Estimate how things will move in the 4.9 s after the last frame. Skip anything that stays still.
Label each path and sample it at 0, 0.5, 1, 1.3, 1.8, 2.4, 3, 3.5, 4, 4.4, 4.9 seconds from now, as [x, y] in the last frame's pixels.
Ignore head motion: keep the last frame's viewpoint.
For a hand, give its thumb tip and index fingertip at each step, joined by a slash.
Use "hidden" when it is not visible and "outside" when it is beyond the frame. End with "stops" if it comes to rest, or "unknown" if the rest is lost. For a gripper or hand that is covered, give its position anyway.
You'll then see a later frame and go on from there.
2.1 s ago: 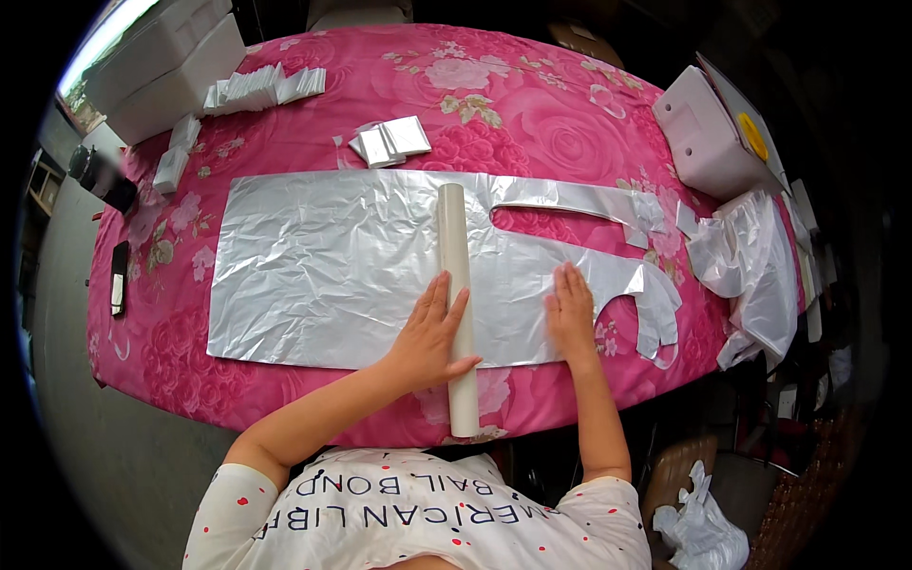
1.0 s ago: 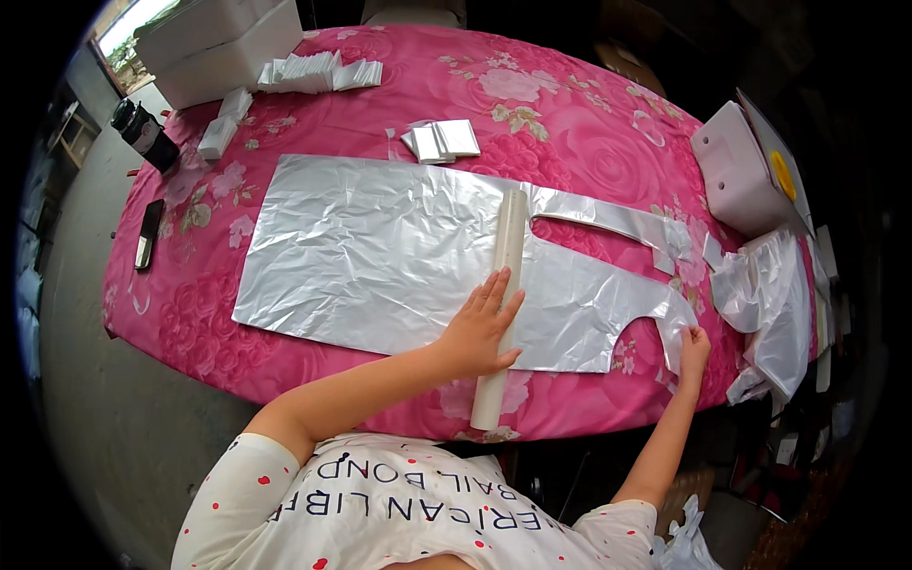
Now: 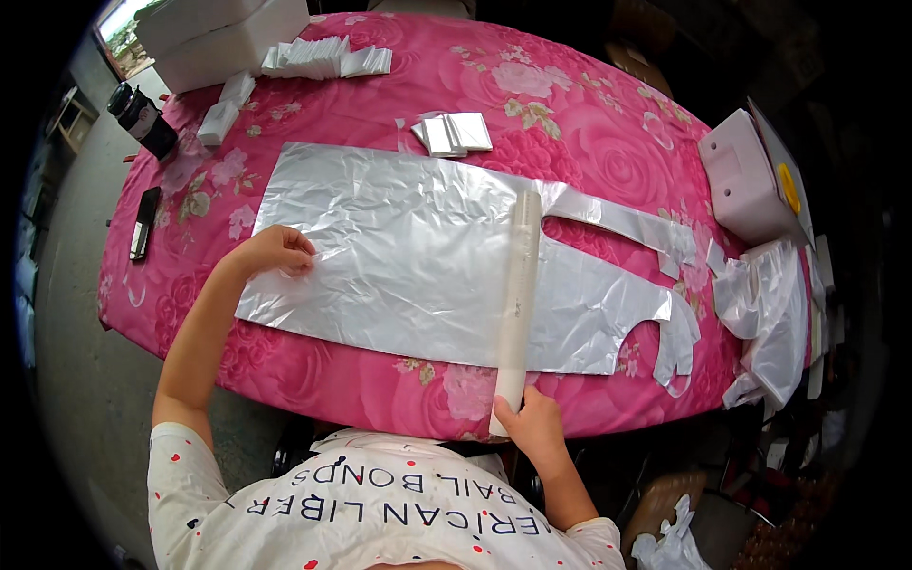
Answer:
cream plastic tube: [519, 306] [525, 309] [519, 309] [519, 309] [519, 309] [522, 312] [452, 291] [317, 279] [289, 268] [341, 246] [405, 278]
thin translucent plastic apron: [442, 256] [441, 255] [440, 256] [438, 257] [428, 255] [420, 248] [453, 265] [309, 247] [285, 229] [327, 203] [407, 244]
left hand: [306, 259]/[310, 255] [497, 316]/[510, 279] [498, 318]/[505, 280] [497, 321]/[505, 282] [503, 321]/[507, 279] [501, 220]/[506, 212] [383, 186]/[400, 192] [220, 329]/[235, 320] [282, 368]/[277, 342] [347, 371]/[345, 354] [377, 377]/[389, 356]
right hand: [496, 401]/[516, 398] [501, 402]/[523, 405] [551, 204]/[537, 214] [651, 222]/[648, 210] [410, 174]/[410, 152] [490, 330]/[501, 285] [401, 391]/[383, 352] [314, 309]/[300, 275] [260, 250]/[303, 210] [298, 219]/[314, 202] [372, 266]/[387, 248]

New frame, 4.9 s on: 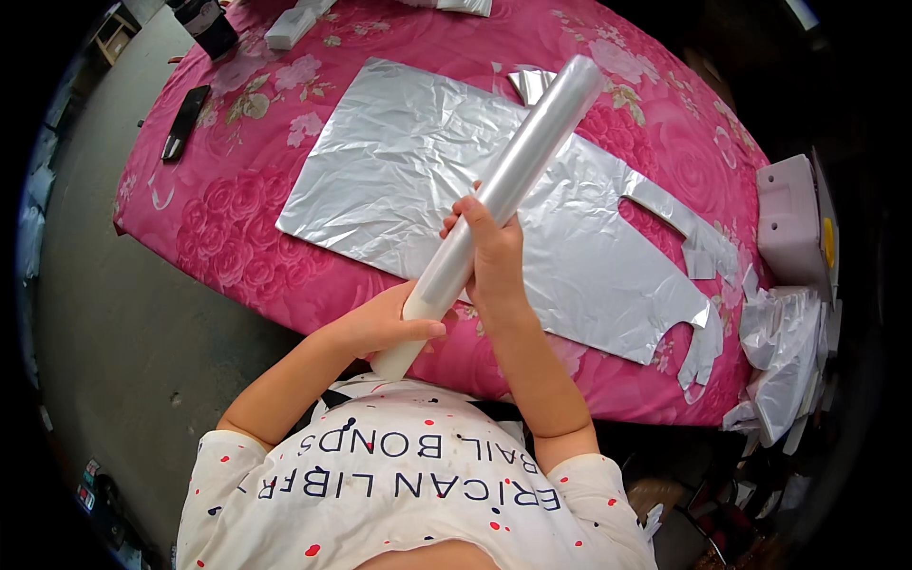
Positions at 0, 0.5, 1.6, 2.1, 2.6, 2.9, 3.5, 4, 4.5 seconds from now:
cream plastic tube: [482, 221] [439, 291] [441, 337] [490, 233] [494, 240] [619, 216] [509, 169] [516, 160] [516, 160]
thin translucent plastic apron: [503, 185] [475, 257] [520, 232] [507, 217] [495, 219] [500, 218] [489, 238] [484, 253] [488, 286]
left hand: [444, 320]/[450, 299] [408, 332]/[407, 340] [341, 356]/[350, 326] [458, 343]/[488, 292] [482, 370]/[495, 303] [471, 375]/[499, 311] [465, 381]/[497, 327] [429, 356]/[452, 346] [455, 337]/[478, 274]
right hand: [466, 199]/[475, 185] [546, 174]/[546, 174] [596, 170]/[595, 177] [542, 155]/[544, 160] [514, 263]/[512, 223] [617, 239]/[625, 204] [533, 187]/[518, 156] [505, 293]/[484, 270] [496, 283]/[488, 259]

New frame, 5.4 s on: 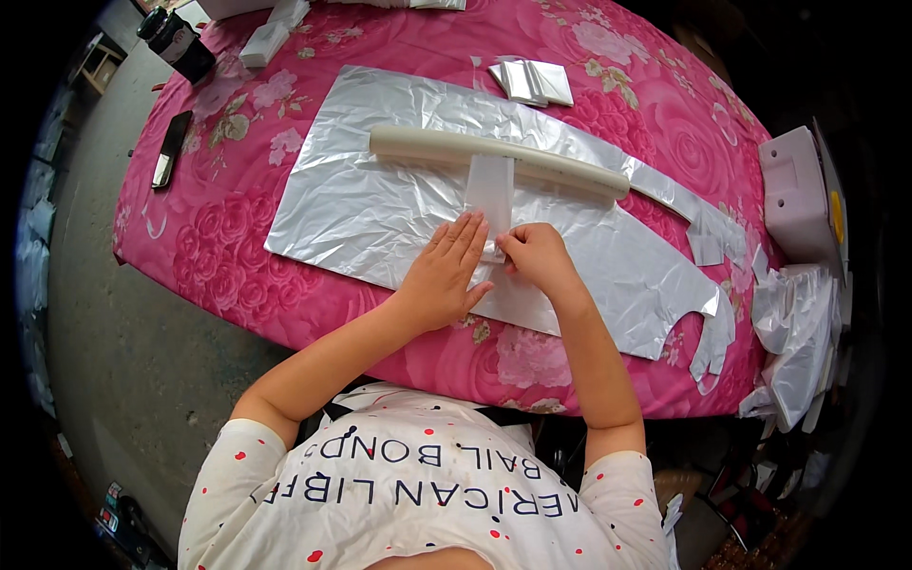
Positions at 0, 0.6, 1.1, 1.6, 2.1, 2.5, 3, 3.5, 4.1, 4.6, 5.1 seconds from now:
cream plastic tube: [503, 157] [503, 157] [503, 157] [503, 157] [503, 157] [503, 157] [503, 157] [503, 157] [503, 157] [568, 223] [590, 253]
thin translucent plastic apron: [489, 214] [488, 214] [477, 280] [479, 245] [491, 247] [492, 260] [400, 297] [386, 324] [561, 88] stops
left hand: [487, 282]/[482, 223] [466, 256]/[483, 218] [448, 305]/[476, 276] [460, 247]/[441, 200] [507, 276]/[489, 202] [504, 282]/[478, 199] [358, 377]/[371, 378] [362, 354]/[359, 329] [387, 343]/[388, 308] [464, 369]/[490, 329] [574, 323]/[589, 262]
right hand: [500, 237]/[502, 251] [511, 242]/[498, 212] [499, 295]/[487, 278] [498, 237]/[506, 259] [496, 240]/[506, 260] [509, 269]/[527, 261] [367, 308]/[379, 252] [404, 306]/[405, 300] [570, 93]/[581, 91] [562, 314]/[584, 290] [687, 306]/[700, 295]

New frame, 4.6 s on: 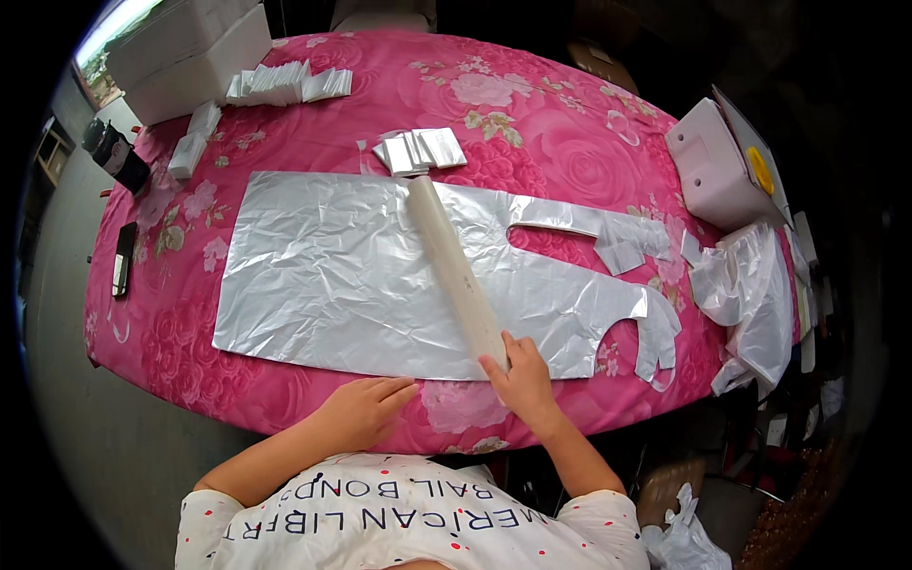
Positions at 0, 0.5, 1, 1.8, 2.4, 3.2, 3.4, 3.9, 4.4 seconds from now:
cream plastic tube: [460, 278] [485, 300] [496, 309] [485, 308] [494, 314] stops
left hand: [400, 426]/[414, 387] [497, 365]/[498, 306] [501, 375]/[510, 318] [274, 300]/[276, 296] [471, 329]/[477, 291] [469, 332]/[473, 291] [470, 332]/[475, 291] [479, 332]/[480, 289] [469, 316]/[473, 275]
right hand: [483, 359]/[502, 332] [622, 316]/[633, 300] [645, 321]/[652, 326] [476, 412]/[505, 403] [477, 418]/[497, 416] [569, 199]/[559, 193] [656, 214]/[652, 200] [347, 221]/[345, 197] [323, 358]/[322, 285]

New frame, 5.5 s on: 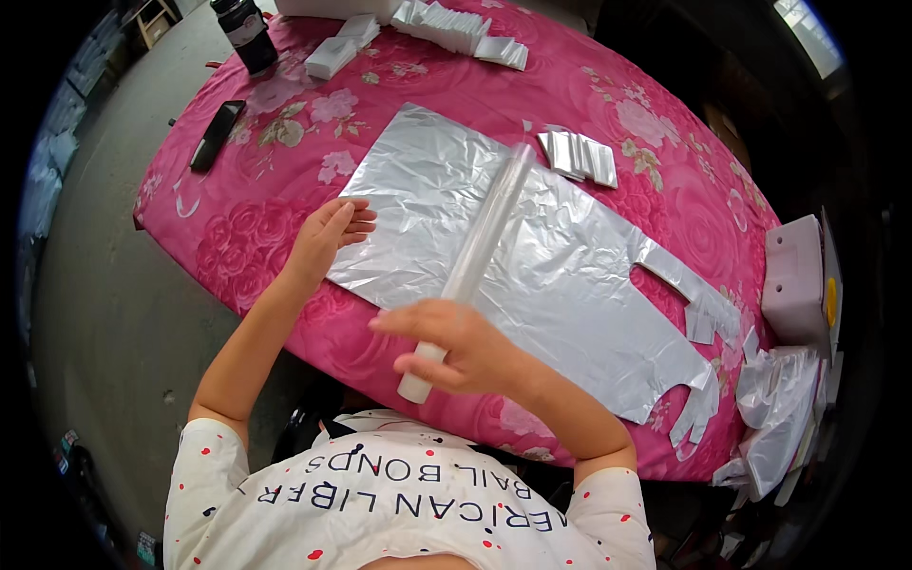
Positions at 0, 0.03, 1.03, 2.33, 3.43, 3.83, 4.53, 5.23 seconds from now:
cream plastic tube: [467, 268] [451, 265] [393, 231] [528, 221] [406, 339] [398, 353] [368, 391] [494, 315]
thin translucent plastic apron: [482, 235] [468, 231] [415, 187] [541, 198] [433, 310] [428, 324] [561, 283] [523, 266]
left hand: [352, 198]/[371, 199] [332, 213]/[351, 212] [338, 357]/[385, 337] [467, 354]/[465, 319] [380, 398]/[377, 387] [369, 410]/[368, 399] [309, 436]/[329, 421] [449, 381]/[482, 354]
right hand: [399, 369]/[382, 330] [404, 330]/[394, 289] [392, 192]/[388, 171] [486, 308]/[490, 274] [521, 267]/[522, 256] [497, 246]/[497, 255] [642, 236]/[639, 243] [576, 201]/[576, 205]

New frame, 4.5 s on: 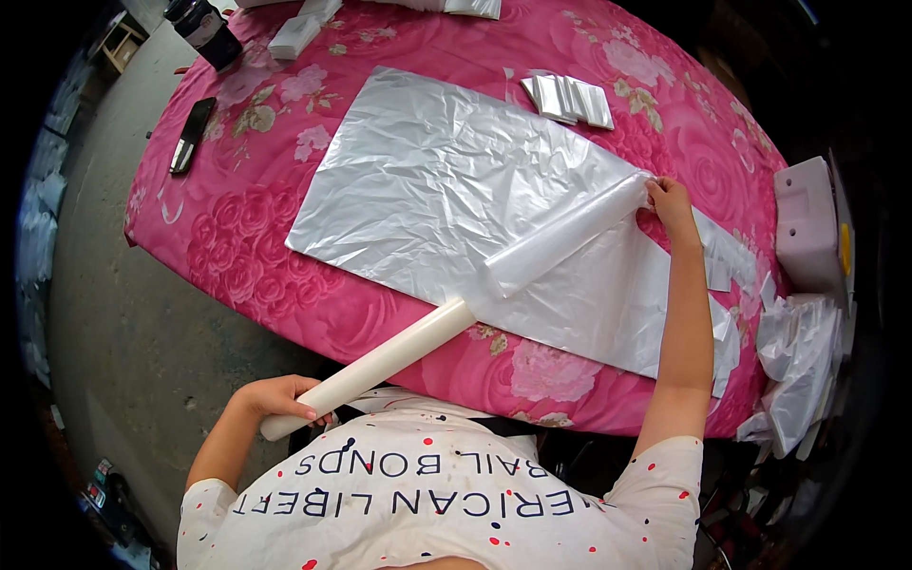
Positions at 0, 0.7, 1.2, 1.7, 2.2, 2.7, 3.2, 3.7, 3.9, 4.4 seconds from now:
cream plastic tube: [373, 368] [494, 274] [494, 270] [640, 237] [522, 203] [535, 174] stops
thin translucent plastic apron: [566, 235] [523, 220] [514, 210] [516, 224] [505, 251] [502, 260] [499, 286] [506, 253] [519, 223] [514, 224]
left hand: [318, 422]/[338, 404] [455, 349]/[487, 317] [476, 377]/[500, 319] [481, 372]/[508, 303] [482, 385]/[503, 323] [450, 361]/[465, 349] [464, 320]/[497, 278] [483, 261]/[487, 224] [499, 294]/[507, 238] [492, 281]/[507, 235]
right hand: [646, 180]/[643, 187] [572, 147]/[572, 151] [506, 266]/[516, 224] [637, 255]/[650, 224] [533, 219]/[526, 187] [524, 286]/[500, 260] [518, 289]/[504, 270] [529, 261]/[524, 264] [525, 253]/[528, 259] [529, 262]/[524, 237]

